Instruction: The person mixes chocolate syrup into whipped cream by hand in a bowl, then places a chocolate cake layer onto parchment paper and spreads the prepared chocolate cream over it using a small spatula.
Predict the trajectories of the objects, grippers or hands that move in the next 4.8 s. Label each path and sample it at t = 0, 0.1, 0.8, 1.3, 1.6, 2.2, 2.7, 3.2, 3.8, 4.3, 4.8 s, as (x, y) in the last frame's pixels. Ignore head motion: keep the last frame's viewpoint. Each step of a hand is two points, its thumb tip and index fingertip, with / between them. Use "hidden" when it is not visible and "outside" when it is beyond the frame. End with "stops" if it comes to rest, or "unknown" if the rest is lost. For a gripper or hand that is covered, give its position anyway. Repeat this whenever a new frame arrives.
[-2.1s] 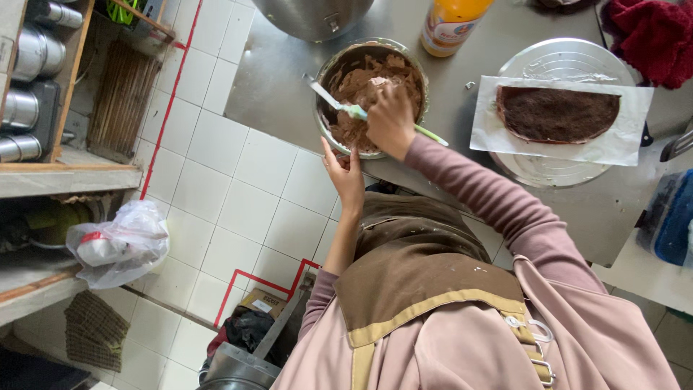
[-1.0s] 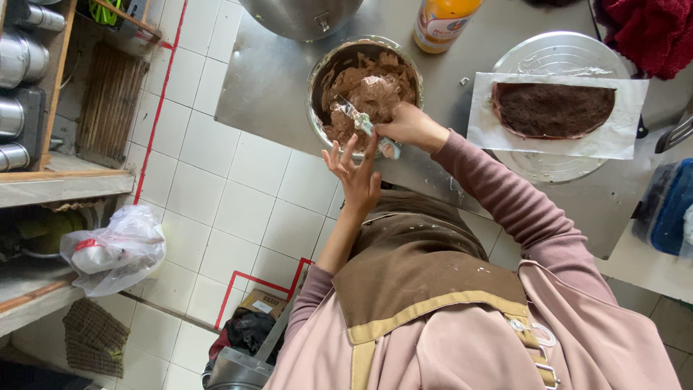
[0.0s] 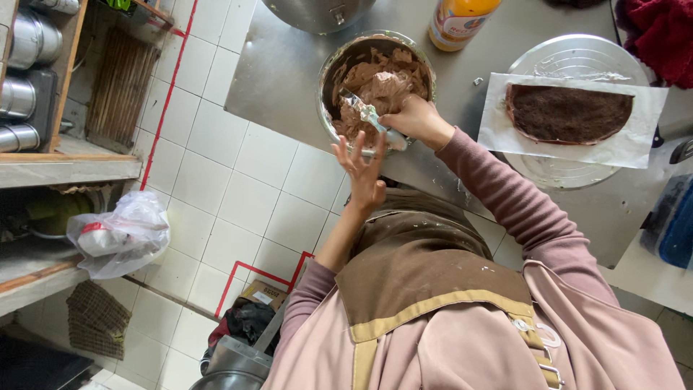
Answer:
green-handled spatula: hidden hidden (391, 124) (405, 122) (401, 124) (423, 122) (570, 139) (648, 157) (617, 157) (628, 153) (630, 144)
blue-handled palette knife: (372, 118) (373, 118) (367, 131) stops
round metal cake turntable: (572, 112) (572, 112) (572, 112) (572, 112) (572, 112) (572, 112) (575, 113) (586, 109) (582, 105) (579, 104) (575, 107)
left hand: (383, 178)/(383, 138) (381, 183)/(391, 144) (342, 170)/(336, 143) (325, 175)/(313, 148) (321, 174)/(308, 148) (344, 176)/(319, 155) (492, 138)/(461, 116) (507, 141)/(470, 108) (514, 145)/(467, 114) (509, 142)/(465, 112) (490, 136)/(451, 111)
right hand: (382, 121)/(389, 118) (383, 123)/(392, 124) (379, 136)/(392, 126) (418, 134)/(427, 125) (413, 126)/(419, 135) (448, 143)/(435, 154) (585, 176)/(588, 176) (650, 186)/(649, 194) (641, 191)/(647, 195) (650, 188)/(658, 191) (640, 179)/(647, 183)

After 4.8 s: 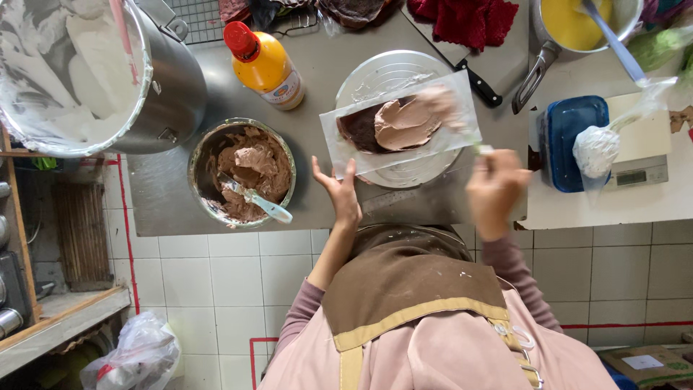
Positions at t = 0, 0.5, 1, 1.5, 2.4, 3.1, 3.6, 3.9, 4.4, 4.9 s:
green-handled spatula: (463, 130) (483, 116) (486, 102) (468, 118) (418, 157) (414, 206) (440, 140) (421, 142) (398, 177) (415, 152)
left hand: (354, 164)/(315, 156) (358, 169)/(322, 154) (358, 169)/(321, 151) (356, 170)/(319, 149) (358, 129)/(322, 99) (357, 134)/(319, 104) (352, 143)/(320, 121) (350, 145)/(324, 122) (348, 143)/(321, 118) (348, 142)/(333, 121)
right hand: (481, 159)/(486, 161) (498, 149)/(500, 152) (494, 133)/(496, 136) (486, 141)/(488, 147) (443, 179)/(447, 180) (447, 214)/(449, 212) (464, 162)/(464, 159) (446, 159)/(450, 158) (422, 188)/(423, 188) (439, 166)/(442, 167)

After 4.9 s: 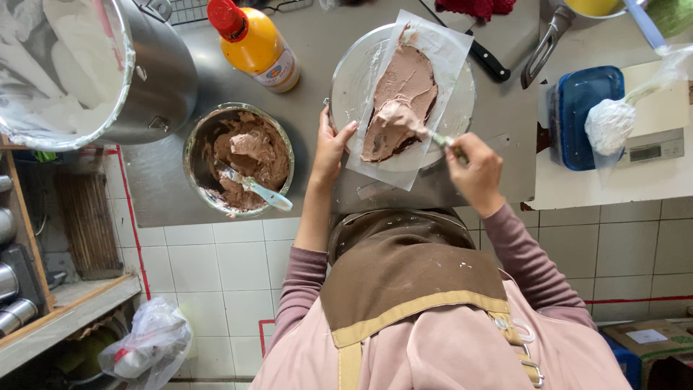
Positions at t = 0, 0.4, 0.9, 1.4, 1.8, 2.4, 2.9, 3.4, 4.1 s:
green-handled spatula: (424, 132) (415, 170) (410, 186) (414, 181) (436, 142) (420, 171) (408, 142) (420, 137) (441, 87)
right hand: (449, 146)/(453, 148) (442, 179)/(443, 179) (438, 190)/(441, 188) (447, 186)/(450, 184) (461, 157)/(466, 158) (450, 174)/(452, 174) (429, 154)/(434, 154) (438, 149)/(443, 151) (461, 100)/(466, 105)

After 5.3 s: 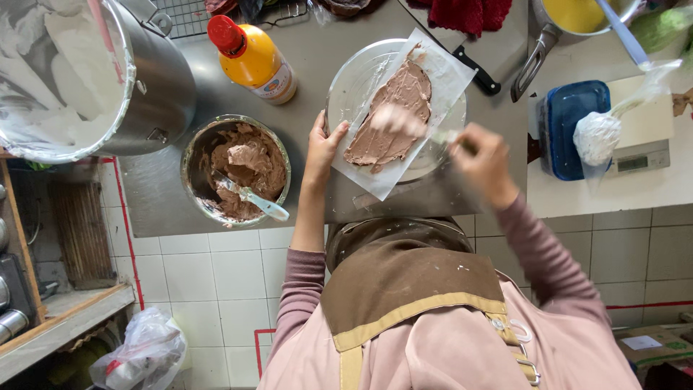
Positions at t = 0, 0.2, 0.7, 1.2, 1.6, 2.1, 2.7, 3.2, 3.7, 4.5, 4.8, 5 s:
green-handled spatula: (429, 132) (450, 87) (430, 166) (456, 115) (452, 106) (425, 122) (403, 172) (384, 194) (274, 182) (311, 182) stops
left hand: (347, 124)/(340, 107) (348, 122)/(339, 105) (347, 121)/(339, 104) (348, 121)/(337, 103) (347, 122)/(331, 101) (347, 125)/(333, 107) (347, 127)/(338, 110) (343, 125)/(336, 108) (331, 176)/(337, 167) (331, 186)/(335, 173) (306, 226)/(312, 226) (281, 174)/(284, 164)
right hand: (450, 146)/(455, 148) (473, 100)/(478, 100) (461, 166)/(466, 162) (480, 127)/(486, 127) (473, 126)/(479, 125) (444, 142)/(447, 142) (427, 176)/(430, 177) (413, 199)/(415, 196) (309, 190)/(304, 183) outside outside outside

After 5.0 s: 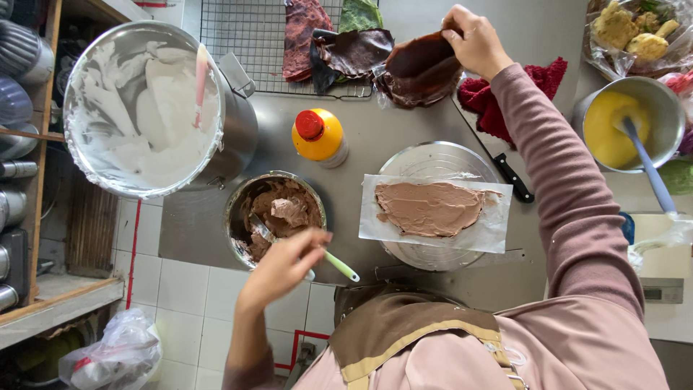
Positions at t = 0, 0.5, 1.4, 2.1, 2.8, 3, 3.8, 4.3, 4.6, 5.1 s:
thin dark chocolate cake layer: (420, 65) (436, 63) (431, 53) (421, 82) (436, 89) (437, 85) (419, 71) (384, 51) (381, 56) (423, 75)
thin dark chocolate cake layer: (423, 58) (440, 57) (436, 41) (429, 76) hidden hidden (462, 60) (467, 52) (436, 53) (425, 121)
left hand: (324, 253)/(328, 241) (433, 90)/(427, 54) (379, 35)/(431, 30) (374, 54)/(422, 55) (426, 62)/(438, 57) (419, 64)/(433, 61) (384, 69)/(397, 64) (347, 59)/(357, 57) (344, 61)/(354, 63) (401, 76)/(414, 68)
right hand: (444, 33)/(445, 27) (435, 23)/(438, 18) (431, 78)/(432, 73) (472, 55)/(449, 38) (445, 71)/(443, 59) (442, 69)/(439, 63) (490, 35)/(486, 36) (518, 23)/(516, 20) (460, 21)/(455, 22) (450, 98)/(445, 62)

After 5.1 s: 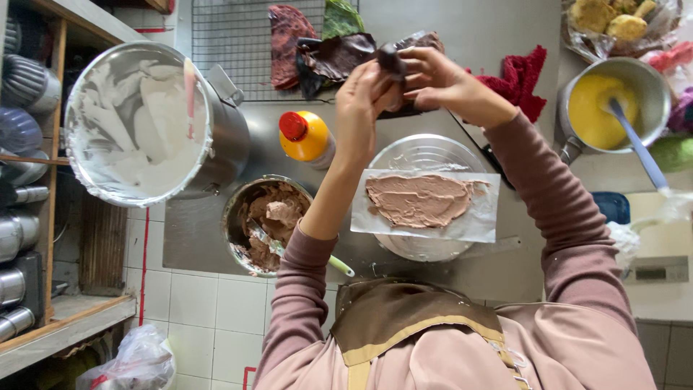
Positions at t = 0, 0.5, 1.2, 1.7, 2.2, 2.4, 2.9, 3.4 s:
thin dark chocolate cake layer: (390, 67) (439, 141) (428, 207) (414, 211) stops
left hand: (367, 69)/(379, 61) (395, 133)/(387, 113) (381, 199)/(382, 172) (370, 203)/(367, 176) (370, 199)/(368, 183) (369, 196)/(365, 180) (367, 195)/(363, 181) (363, 195)/(359, 181)
right hand: (417, 87)/(410, 54) (453, 142)/(449, 122) (484, 195)/(461, 187) (464, 206)/(449, 202) (453, 212)/(450, 204) (452, 213)/(451, 203) (455, 212)/(456, 208) (461, 208)/(464, 207)

